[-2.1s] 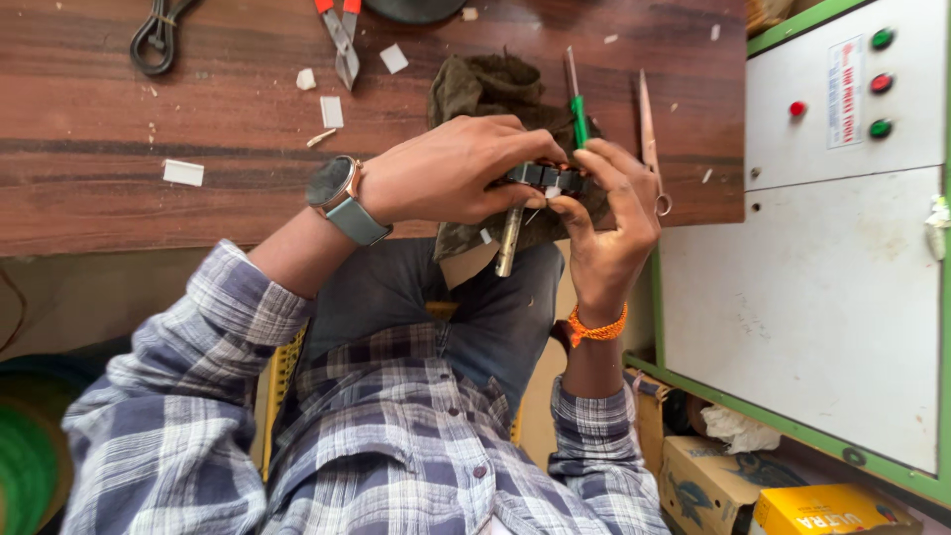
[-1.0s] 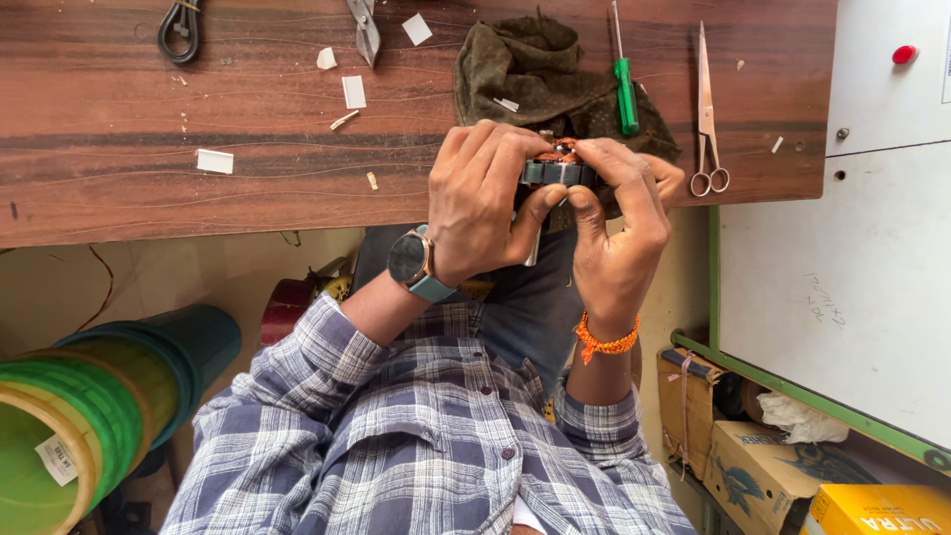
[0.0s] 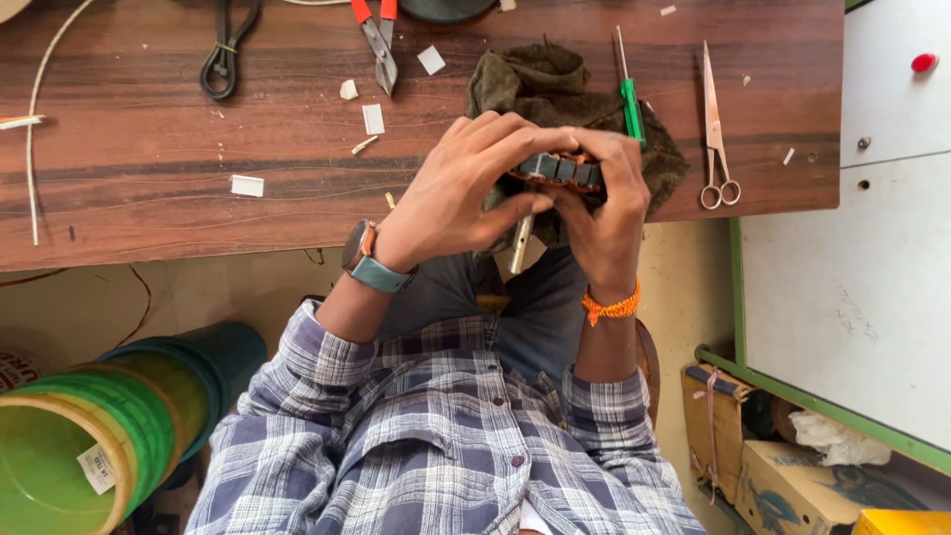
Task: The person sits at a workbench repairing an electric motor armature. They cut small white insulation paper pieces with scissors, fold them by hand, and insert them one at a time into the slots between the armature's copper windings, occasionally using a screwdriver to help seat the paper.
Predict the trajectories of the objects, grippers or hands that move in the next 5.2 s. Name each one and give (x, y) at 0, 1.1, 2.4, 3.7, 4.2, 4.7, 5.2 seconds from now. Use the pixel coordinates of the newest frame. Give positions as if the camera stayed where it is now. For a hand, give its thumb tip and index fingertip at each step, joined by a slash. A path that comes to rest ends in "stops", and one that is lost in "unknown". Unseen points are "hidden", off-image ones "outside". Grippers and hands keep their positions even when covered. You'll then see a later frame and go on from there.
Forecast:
motor armature with copper windings: (553, 171) (537, 126) (584, 174) (540, 152) stops
white insulation paper piece: (373, 119) (373, 119) (373, 119) hidden (372, 119) (251, 177) (256, 181)
left hand: (545, 199)/(562, 137) (536, 152)/(554, 90) (550, 160)/(586, 124) (509, 128)/(490, 46) (369, 138)/(364, 101) (293, 195)/(247, 161) (242, 207)/(225, 180)
right hand: (539, 177)/(575, 131) (570, 158)/(555, 136) (649, 208)/(632, 200) (656, 75)/(640, 71) (706, 184)/(692, 182) (693, 201)/(682, 198) (697, 236)/(690, 230)

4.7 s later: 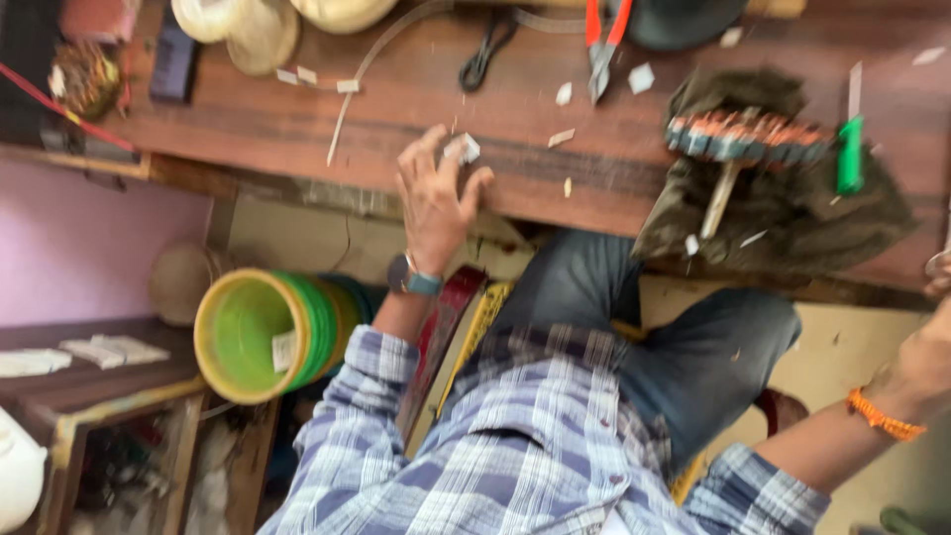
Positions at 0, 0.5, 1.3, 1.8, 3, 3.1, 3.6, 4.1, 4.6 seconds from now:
steel scissors: (945, 245) (945, 245) (945, 245) (945, 245) (701, 303) (663, 299) (640, 285) (847, 296) (915, 174)
white insulation paper piece: (640, 79) (640, 79) (621, 151) (597, 212) (674, 252) (674, 251) (646, 248) (643, 237) (633, 304)
left hand: (489, 174)/(466, 139) (449, 174)/(446, 150) (615, 186)/(617, 148) (591, 217)/(593, 204) (662, 242)/(670, 236) (663, 241)/(672, 235) (642, 237)/(644, 241) (629, 236)/(630, 242) (624, 292)/(631, 296)
right hand: (932, 290)/(915, 282) (928, 338)/(918, 328) (946, 384)/(934, 372) outside (635, 386)/(642, 343) (611, 390)/(612, 336) (602, 382)/(605, 340) (800, 371)/(795, 346) outside

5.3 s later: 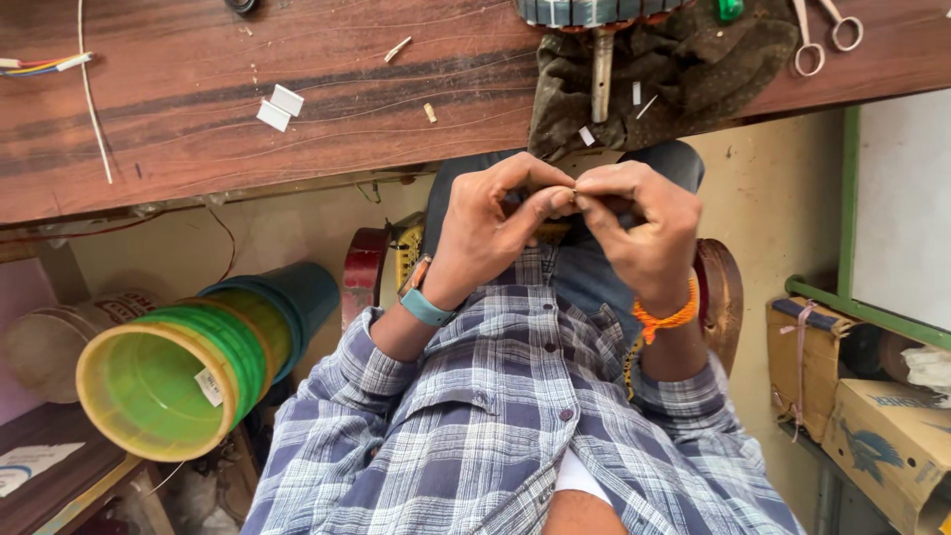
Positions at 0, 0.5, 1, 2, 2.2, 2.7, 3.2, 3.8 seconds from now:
white insulation paper piece: (575, 193) (592, 174) (584, 135) (580, 167) (578, 172) (580, 178) stops
left hand: (561, 186)/(564, 178) (582, 173)/(579, 170) (573, 168)/(578, 157) (568, 174)/(566, 155) (568, 177)/(572, 169) (579, 188)/(584, 183) (573, 179)/(565, 172) (564, 178)/(572, 163)
right hand: (579, 189)/(588, 177) (592, 175)/(609, 161) (590, 142)/(597, 138) (588, 164)/(595, 147) (588, 178)/(598, 166) (592, 191)/(609, 185) (589, 175)/(600, 163) (592, 179)/(605, 160)

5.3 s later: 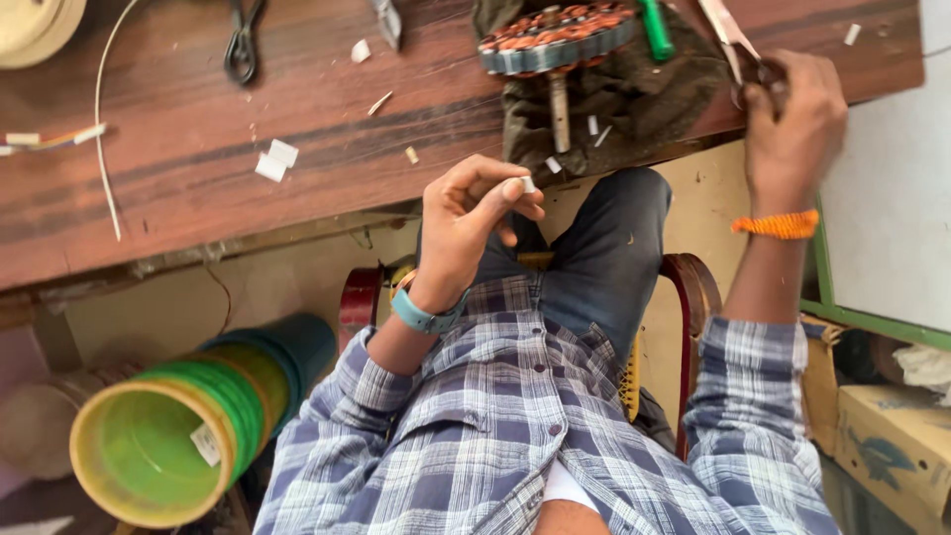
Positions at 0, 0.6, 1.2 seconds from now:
steel scissors: (731, 37) (619, 206) (575, 214)
white insulation paper piece: (526, 184) (573, 177) (566, 175)
left hand: (515, 180)/(523, 171) (563, 177)/(566, 174) (558, 175)/(561, 173)
right hand: (755, 91)/(770, 63) (591, 301)/(573, 254) (566, 311)/(557, 278)

